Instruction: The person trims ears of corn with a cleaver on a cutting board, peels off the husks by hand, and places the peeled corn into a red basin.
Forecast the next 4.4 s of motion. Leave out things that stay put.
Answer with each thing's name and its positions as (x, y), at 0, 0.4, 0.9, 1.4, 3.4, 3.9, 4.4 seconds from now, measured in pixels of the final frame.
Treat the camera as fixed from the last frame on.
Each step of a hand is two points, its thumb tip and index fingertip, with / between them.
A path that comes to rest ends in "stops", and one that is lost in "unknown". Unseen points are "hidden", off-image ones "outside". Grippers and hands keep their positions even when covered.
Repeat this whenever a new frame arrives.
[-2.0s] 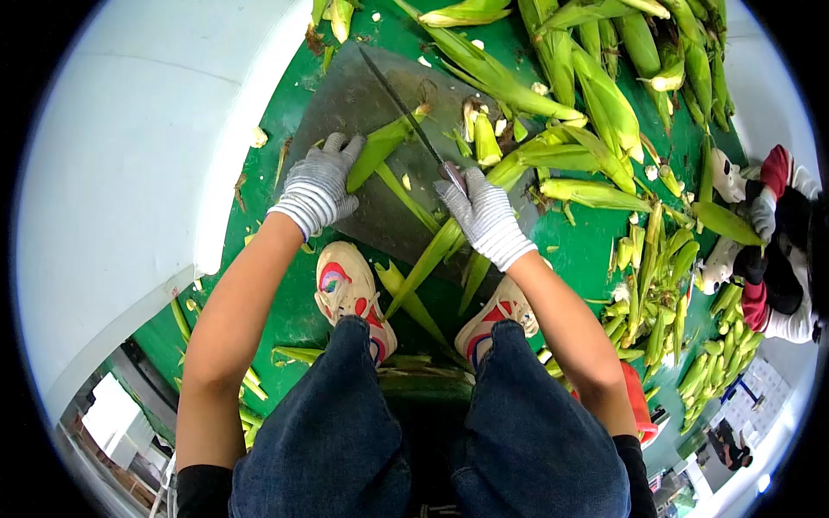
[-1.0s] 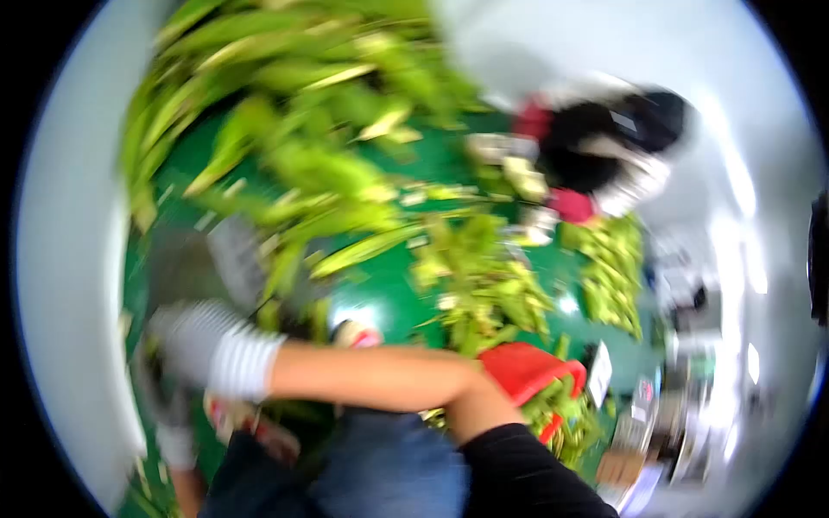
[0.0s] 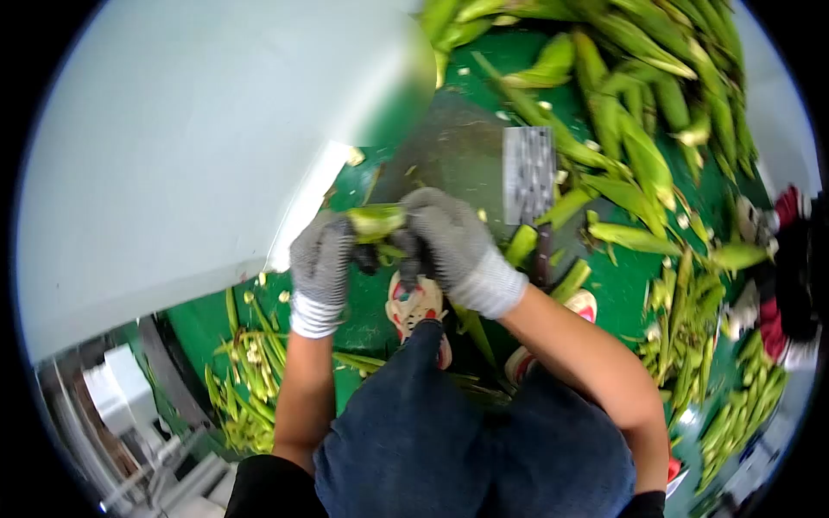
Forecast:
ear of corn in green husk: (376, 223) (392, 216) (351, 266) (357, 291) (711, 371) outside (648, 478)
left hand: (345, 221)/(358, 231) (389, 226)/(392, 232) (349, 279)/(350, 277) (307, 294)/(317, 290) (482, 208)/(498, 176) (452, 215)/(452, 210) (390, 232)/(390, 228)
right hand: (406, 222)/(398, 221) (405, 212)/(406, 196) (360, 246)/(366, 243) (381, 304)/(406, 307) (746, 399)/(742, 383) outside (645, 489)/(642, 488)

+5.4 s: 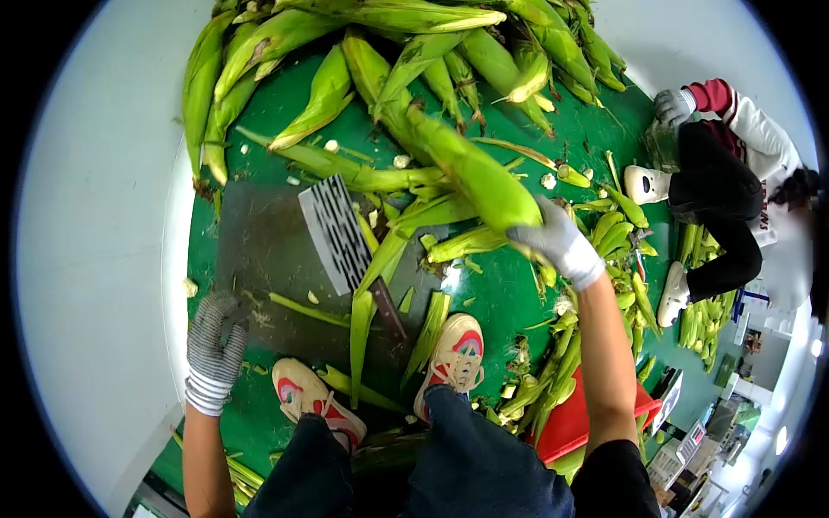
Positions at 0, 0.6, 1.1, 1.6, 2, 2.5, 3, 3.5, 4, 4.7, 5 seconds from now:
cleaver with patterned blade: (342, 243) (341, 236) (302, 257) (274, 263) (344, 238) (311, 246) (306, 249) (307, 262) stops
ear of corn with brown-marked husk: (477, 175) (245, 329) (257, 329) (253, 328) (253, 326) (286, 282) (278, 287) (259, 345) (214, 372) (213, 384) (201, 362)
left hand: (244, 329)/(239, 305) (254, 387)/(226, 362) (253, 388)/(224, 362) (249, 386)/(223, 362) (230, 373)/(216, 343) (290, 323)/(261, 275) (275, 327)/(260, 277) (276, 373)/(235, 325) (216, 393)/(194, 370) (243, 412)/(193, 369) (169, 381)/(151, 364)
right hand: (506, 234)/(509, 206) (367, 297)/(366, 258) (359, 332)/(361, 312) (317, 319)/(321, 304) (365, 308)/(369, 296) (360, 316)/(370, 298) (353, 305)/(355, 292) (278, 360)/(297, 348) (237, 383)/(244, 386) (247, 405)/(236, 401) (295, 330)/(290, 300)

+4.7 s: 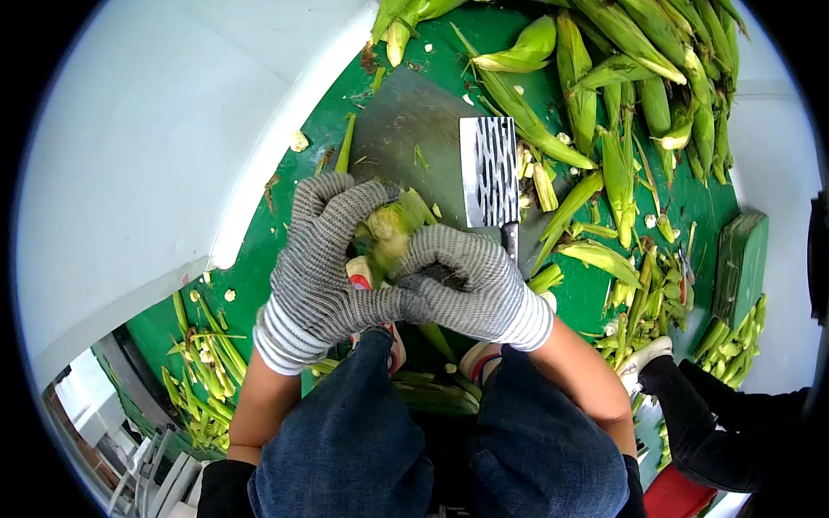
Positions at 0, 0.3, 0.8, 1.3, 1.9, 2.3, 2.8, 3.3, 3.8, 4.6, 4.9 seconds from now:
cleaver with patterned blade: (491, 177) (491, 177) (491, 177) (491, 177) (491, 177) (491, 177) (502, 177) (523, 169) (479, 167) (517, 177) (517, 177)
ear of corn with brown-marked husk: (391, 231) (336, 207) (374, 246) (486, 220) (497, 261) (474, 182) (418, 171) (399, 134) (421, 182) (628, 508) outside
left hand: (411, 279)/(381, 198) (281, 209)/(264, 178) (264, 179)/(280, 177) (371, 79)/(383, 93) (260, 121)/(291, 120) (289, 142)/(317, 148) (337, 251)/(336, 250) (365, 191)/(353, 143) (368, 217)/(381, 164) (682, 477)/(705, 472) (701, 335)/(707, 333)
right hand: (421, 272)/(410, 263) (468, 224)/(472, 194) (433, 293)/(435, 246) (546, 317)/(590, 247) (655, 407)/(676, 378) (629, 387)/(655, 334) (497, 247)/(520, 227) (521, 256)/(530, 241) (494, 230)/(506, 222) outside/(614, 508) outside/(553, 514)

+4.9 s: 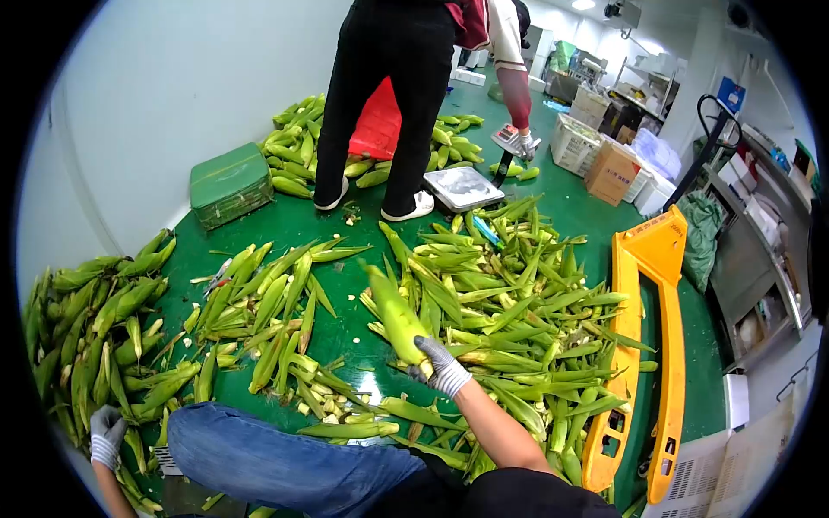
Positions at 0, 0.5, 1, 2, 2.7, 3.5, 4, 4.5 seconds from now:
ear of corn with brown-marked husk: (399, 317) (360, 334) (123, 395) (145, 513) outside (126, 436) (359, 311) hidden
long ear of corn in green husk: hidden hidden hidden hidden hidden hidden (136, 495) (161, 509)
red plastic basin: (376, 123) (376, 123) (376, 123) (376, 123) (376, 123) (328, 317) (243, 361) (243, 361)
bunch of loose corn husks: (266, 304) (266, 304) (266, 304) (504, 391) hidden hidden hidden hidden
left hand: (118, 419)/(115, 418) (127, 508)/(128, 508) (105, 448)/(121, 440) (134, 505)/(150, 513) outside (127, 448)/(125, 443) unknown
right hand: (413, 337)/(403, 336) (391, 337)/(361, 351) (154, 419)/(141, 393) (525, 434)/(524, 414) (259, 417)/(241, 408) (280, 394)/(283, 387) (352, 290)/(349, 297) (236, 360)/(227, 352)

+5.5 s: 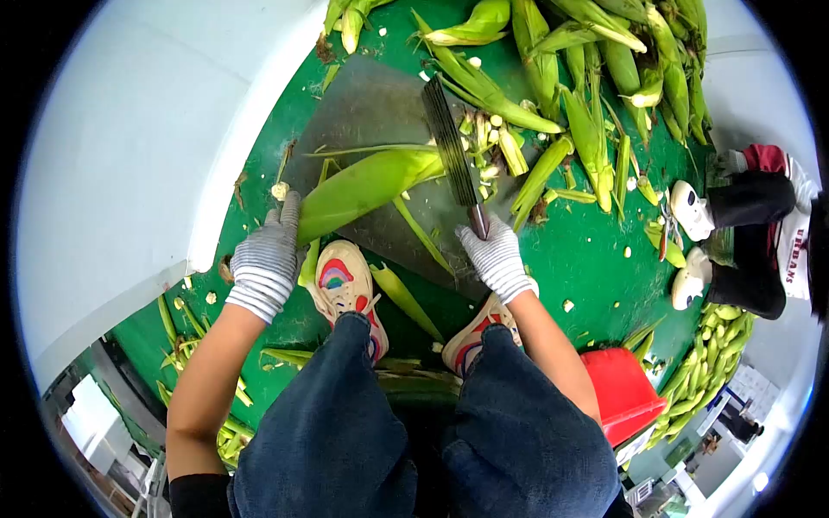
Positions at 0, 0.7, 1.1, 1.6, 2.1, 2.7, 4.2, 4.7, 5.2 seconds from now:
cleaver with patterned blade: (452, 149) (494, 174) (472, 163) (403, 150) (507, 181) (462, 143) (480, 151) stops
long ear of corn in green husk: (363, 188) (351, 211) (331, 195) (331, 194) (388, 160) (376, 190) (417, 182) (454, 157) (419, 161)
left hand: (301, 249)/(289, 199) (307, 288)/(296, 249) (267, 239)/(266, 238) (271, 212)/(264, 229) (375, 152)/(379, 105) (349, 230)/(354, 168) (315, 173)/(320, 160) (455, 161)/(451, 169) (429, 176)/(404, 178)
right hand: (458, 227)/(475, 222) (489, 248)/(496, 239) (490, 262)/(500, 258) (437, 222)/(441, 213) (500, 258)/(507, 254) (472, 227)/(483, 225) (434, 237)/(452, 190) (504, 177)/(493, 189) (461, 186)/(447, 191)

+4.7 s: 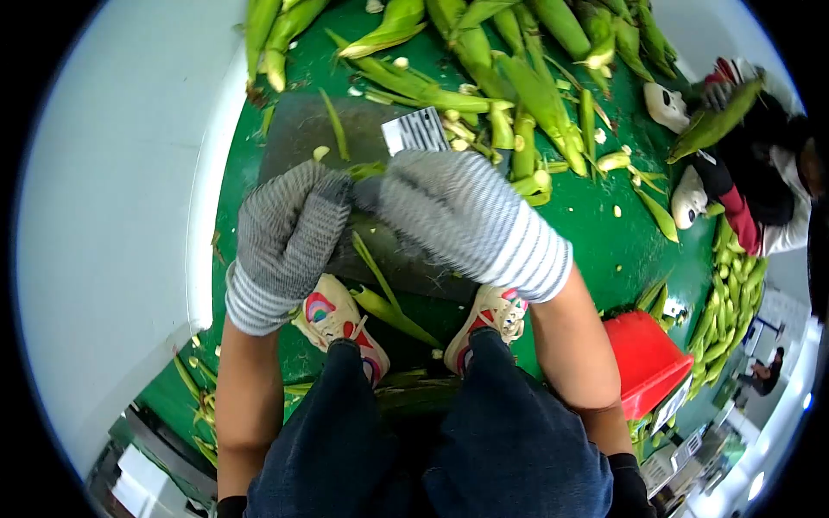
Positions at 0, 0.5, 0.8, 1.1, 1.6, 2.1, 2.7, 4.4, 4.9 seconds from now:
long ear of corn in green husk: (367, 177) (318, 193) (313, 194) (321, 201) (297, 239) (325, 260) (310, 236) (379, 227) (374, 233)
left hand: (335, 195)/(342, 201) (320, 216)/(303, 223) (296, 220)/(294, 215) (328, 232)/(313, 215) (294, 268)/(281, 289) (294, 286)/(287, 271) (225, 255)/(237, 258) (293, 149)/(313, 131) (328, 173)/(337, 152)
right hand: (377, 199)/(388, 208) (352, 216)/(346, 223) (322, 230)/(308, 168) (350, 200)/(340, 184) (324, 242)/(319, 235) (335, 315)/(358, 306) (332, 274)/(356, 275) (412, 161)/(409, 176) (404, 184)/(401, 182)

